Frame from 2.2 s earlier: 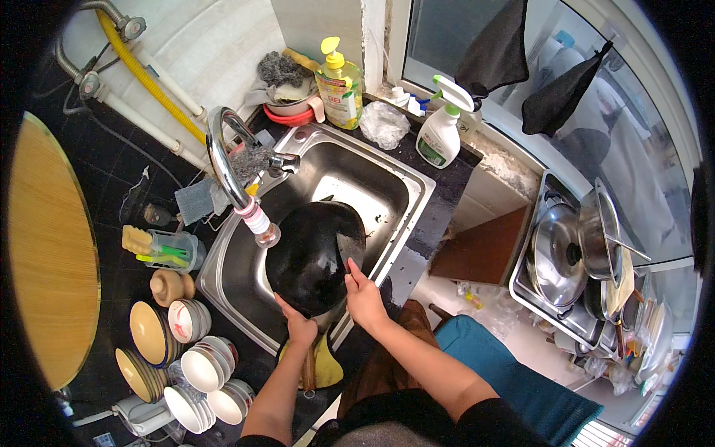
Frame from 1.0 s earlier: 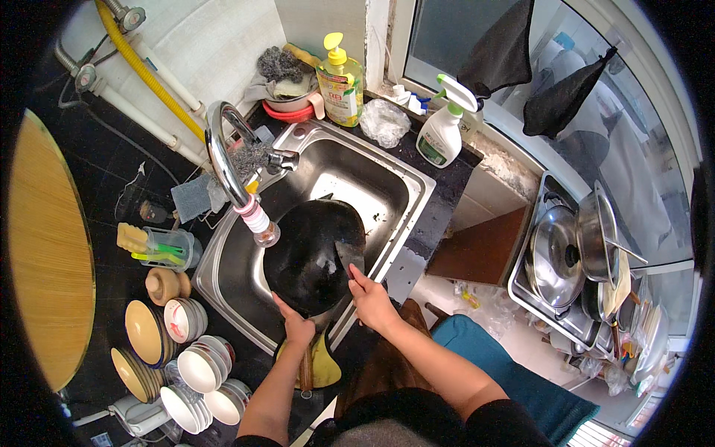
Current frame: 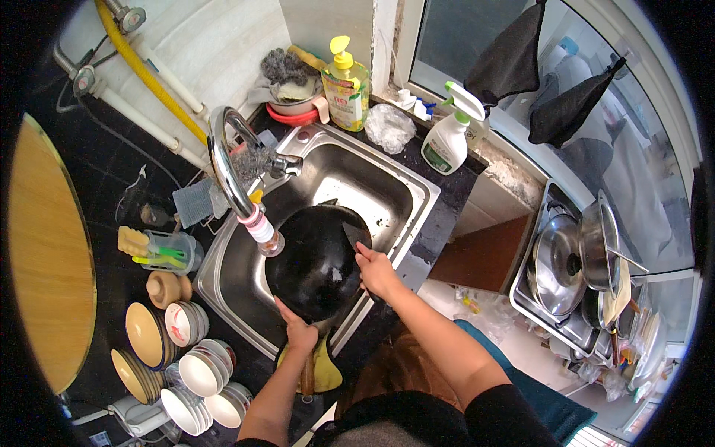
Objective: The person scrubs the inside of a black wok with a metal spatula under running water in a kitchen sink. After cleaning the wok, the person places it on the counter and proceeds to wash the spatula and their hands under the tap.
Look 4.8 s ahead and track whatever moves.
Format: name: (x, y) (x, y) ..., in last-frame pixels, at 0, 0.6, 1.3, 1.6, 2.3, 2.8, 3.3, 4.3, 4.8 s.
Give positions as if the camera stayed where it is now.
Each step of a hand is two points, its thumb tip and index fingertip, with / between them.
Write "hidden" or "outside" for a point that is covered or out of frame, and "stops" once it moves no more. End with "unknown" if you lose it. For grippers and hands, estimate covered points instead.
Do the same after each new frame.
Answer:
metal scraper with black and yellow handle: (359, 246) (358, 253) (359, 247) (372, 204) (392, 292) (381, 305) (375, 309) (374, 290) (369, 303)
right hand: (357, 255)/(358, 245) (360, 263)/(359, 253) (358, 256)/(356, 246) (369, 210)/(371, 204) (389, 306)/(395, 298) (379, 318)/(383, 313) (371, 316)/(369, 316) (365, 290)/(370, 292) (360, 304)/(364, 307)

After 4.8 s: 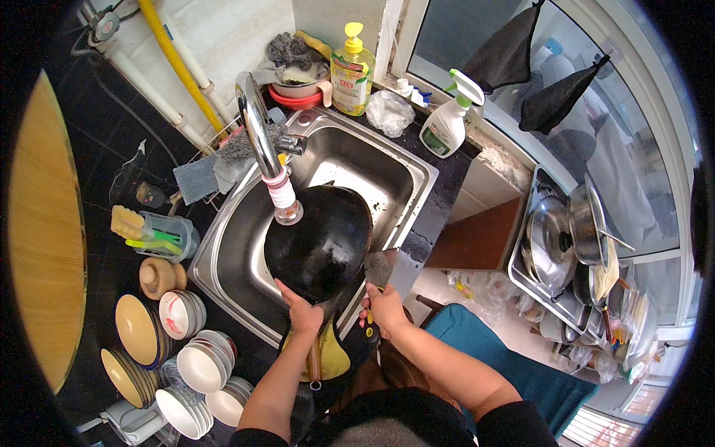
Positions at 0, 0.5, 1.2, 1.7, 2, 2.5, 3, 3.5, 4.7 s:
metal scraper with black and yellow handle: (377, 282) (380, 278) (384, 254) (390, 249) (389, 244) (389, 236) (387, 217) (377, 209) (384, 210)
right hand: (368, 283)/(371, 286) (370, 281)/(373, 285) (375, 257)/(379, 262) (381, 251)/(385, 261) (380, 249)/(384, 254) (382, 243)/(387, 246) (376, 226)/(384, 239) (371, 216)/(381, 227) (383, 226)/(390, 221)

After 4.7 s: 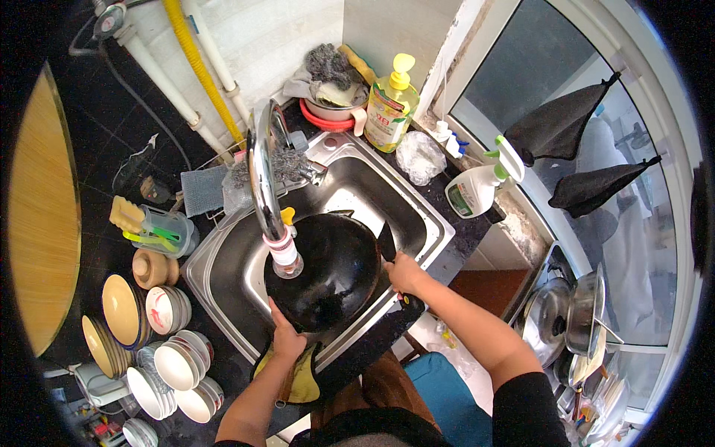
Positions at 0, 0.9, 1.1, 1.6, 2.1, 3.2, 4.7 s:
metal scraper with black and yellow handle: (389, 254) (398, 237) (407, 241) (400, 260) (393, 243) (384, 230) (384, 240)
right hand: (383, 270)/(391, 266) (396, 247)/(399, 241) (417, 254)/(411, 238) (410, 274)/(405, 262) (402, 264)/(404, 261) (388, 246)/(384, 244) (389, 248)/(380, 244)

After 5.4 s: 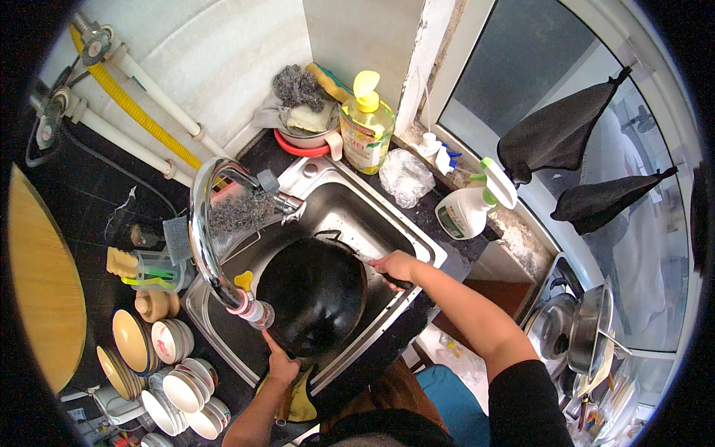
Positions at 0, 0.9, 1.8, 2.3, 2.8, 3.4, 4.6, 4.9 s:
metal scraper with black and yellow handle: (373, 264) (371, 271) (362, 254) (368, 260) (362, 255) (372, 265) (371, 275) (374, 277)
left hand: (297, 358)/(260, 328) (272, 338)/(272, 340) (275, 344)/(284, 353) (276, 346)/(282, 353) (276, 348)/(282, 354) (270, 343)/(278, 351) stops
right hand: (375, 269)/(366, 265) (373, 280)/(366, 266) (364, 264)/(358, 257) (375, 270)/(368, 263) (367, 262)/(359, 258) (379, 276)/(371, 271) (376, 286)/(366, 281) (379, 291)/(374, 282)

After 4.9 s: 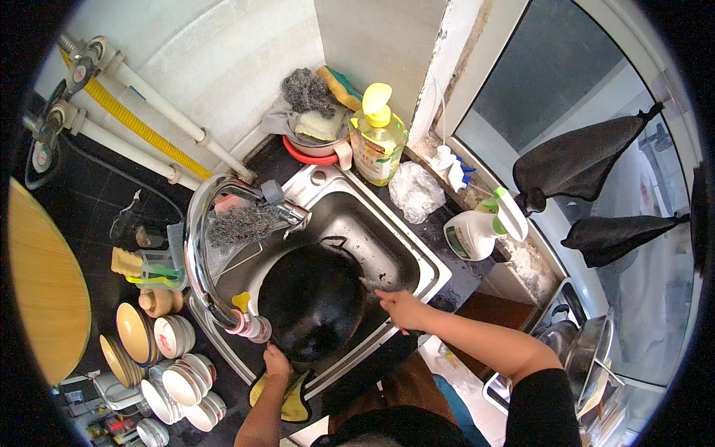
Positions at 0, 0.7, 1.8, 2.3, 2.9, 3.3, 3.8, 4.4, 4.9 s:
metal scraper with black and yellow handle: (377, 289) (379, 298) (372, 310) (368, 279) (375, 294) stops
right hand: (381, 304)/(376, 294) (379, 310)/(375, 297) (372, 325)/(370, 310) (368, 291)/(366, 278) (375, 309)/(372, 296) (375, 307)/(371, 295) (377, 309)/(373, 299) (376, 306)/(374, 294) (380, 302)/(375, 293)

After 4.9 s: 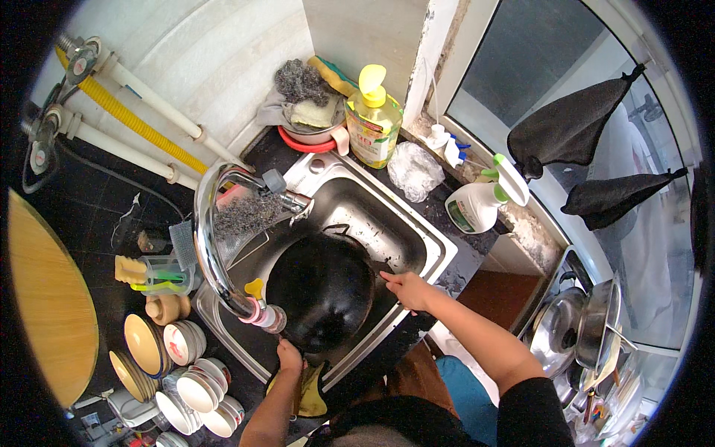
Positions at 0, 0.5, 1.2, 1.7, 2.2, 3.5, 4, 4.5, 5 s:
metal scraper with black and yellow handle: (383, 275) (385, 275) (385, 265) (387, 267) (384, 262) (366, 247) (422, 283) (384, 323) (379, 313)
left hand: (280, 336)/(293, 342) (282, 339)/(295, 344) (282, 337)/(293, 345) (288, 341)/(295, 345) (283, 337)/(295, 345) (284, 338)/(294, 343) (284, 336)/(295, 342) (308, 361)/(278, 339) (304, 359)/(277, 332)
right hand: (389, 284)/(382, 277) (392, 288)/(385, 278) (391, 276)/(384, 270) (395, 278)/(392, 275) (394, 273)/(386, 268) (369, 256)/(369, 260) (420, 291)/(418, 266) (385, 346)/(391, 323) (379, 334)/(380, 318)

